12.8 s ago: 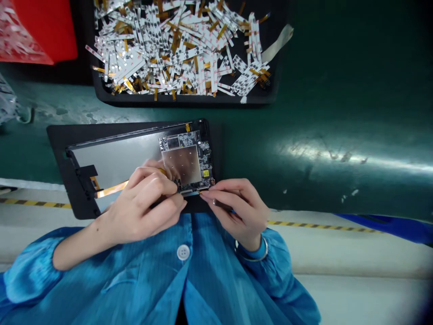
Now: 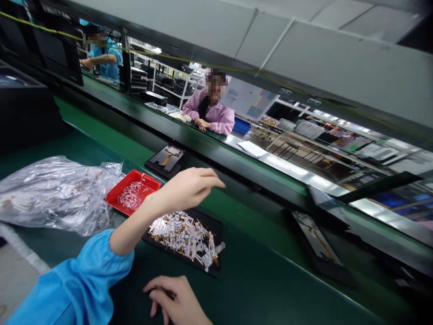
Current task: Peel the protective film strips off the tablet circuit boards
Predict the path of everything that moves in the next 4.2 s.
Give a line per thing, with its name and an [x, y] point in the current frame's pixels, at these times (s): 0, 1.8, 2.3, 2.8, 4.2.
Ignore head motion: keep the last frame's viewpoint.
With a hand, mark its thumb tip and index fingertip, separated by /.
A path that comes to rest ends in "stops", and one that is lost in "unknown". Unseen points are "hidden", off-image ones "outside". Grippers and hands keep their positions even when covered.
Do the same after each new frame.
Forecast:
open tablet on black tray: [166, 160] [187, 159] [204, 159] [137, 300] [137, 307]
left hand: [206, 188]/[224, 195] [180, 157]/[175, 158] [187, 152]/[185, 156] [127, 262]/[128, 251] [195, 238]/[198, 238]
right hand: [143, 292]/[141, 296] [148, 294]/[140, 295] [173, 276]/[163, 277] [243, 241]/[227, 235] [201, 249]/[201, 251]

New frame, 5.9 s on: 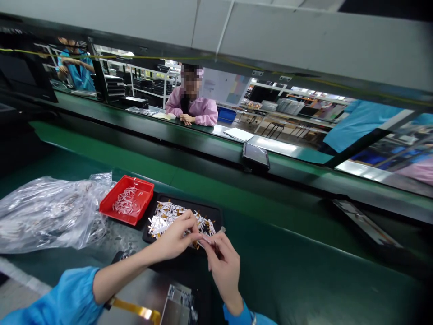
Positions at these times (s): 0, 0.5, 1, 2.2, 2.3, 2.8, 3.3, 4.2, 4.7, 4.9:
metal tweezers: [218, 250] [224, 250] [236, 252] [230, 308] [225, 305] [210, 300] [213, 299] [222, 272] stops
white flex circuit strip with orange tab: [203, 239] [209, 237] [217, 248] [205, 285] [201, 283] [187, 282] [186, 282] [193, 287] stops
thin white protective film strip: [202, 237] [198, 228] [161, 192] [146, 191] hidden hidden hidden hidden hidden hidden
left hand: [205, 233]/[195, 239] [199, 229]/[194, 235] [156, 193]/[155, 199] [147, 195]/[150, 189] [162, 219]/[162, 215] [170, 270]/[182, 271] [175, 277]/[185, 286] [182, 293]/[192, 297] [182, 296]/[191, 294] [179, 306]/[191, 300]
right hand: [202, 240]/[199, 244] [211, 238]/[206, 237] [223, 240]/[223, 243] [212, 291]/[205, 289] [208, 289]/[201, 287] [199, 286]/[191, 285] [200, 288]/[193, 291] [208, 273]/[219, 270] stops

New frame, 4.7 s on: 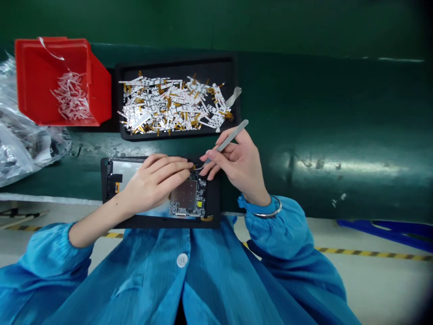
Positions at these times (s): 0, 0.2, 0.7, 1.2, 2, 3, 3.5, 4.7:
metal tweezers: [225, 144] [226, 144] [226, 144] [228, 144] [244, 152] [222, 256] [220, 236] [220, 227]
open tablet on black tray: [161, 192] [161, 192] [161, 192] [161, 192] [161, 190] [158, 186] stops
white flex circuit strip with orange tab: [191, 167] [191, 167] [193, 166] [193, 166] [193, 164] [198, 153] stops
left hand: [179, 179]/[190, 174] [178, 186]/[191, 178] [180, 194]/[193, 178] [183, 192]/[194, 175] [173, 190]/[192, 179] [153, 207]/[142, 182] [189, 220]/[185, 199] [193, 214]/[203, 206]
right hand: [203, 151]/[220, 145] [204, 151]/[221, 145] [204, 151]/[222, 146] [203, 152]/[220, 147] [220, 157]/[235, 153] [212, 255]/[208, 217] [207, 221]/[197, 212] [212, 211]/[209, 212]

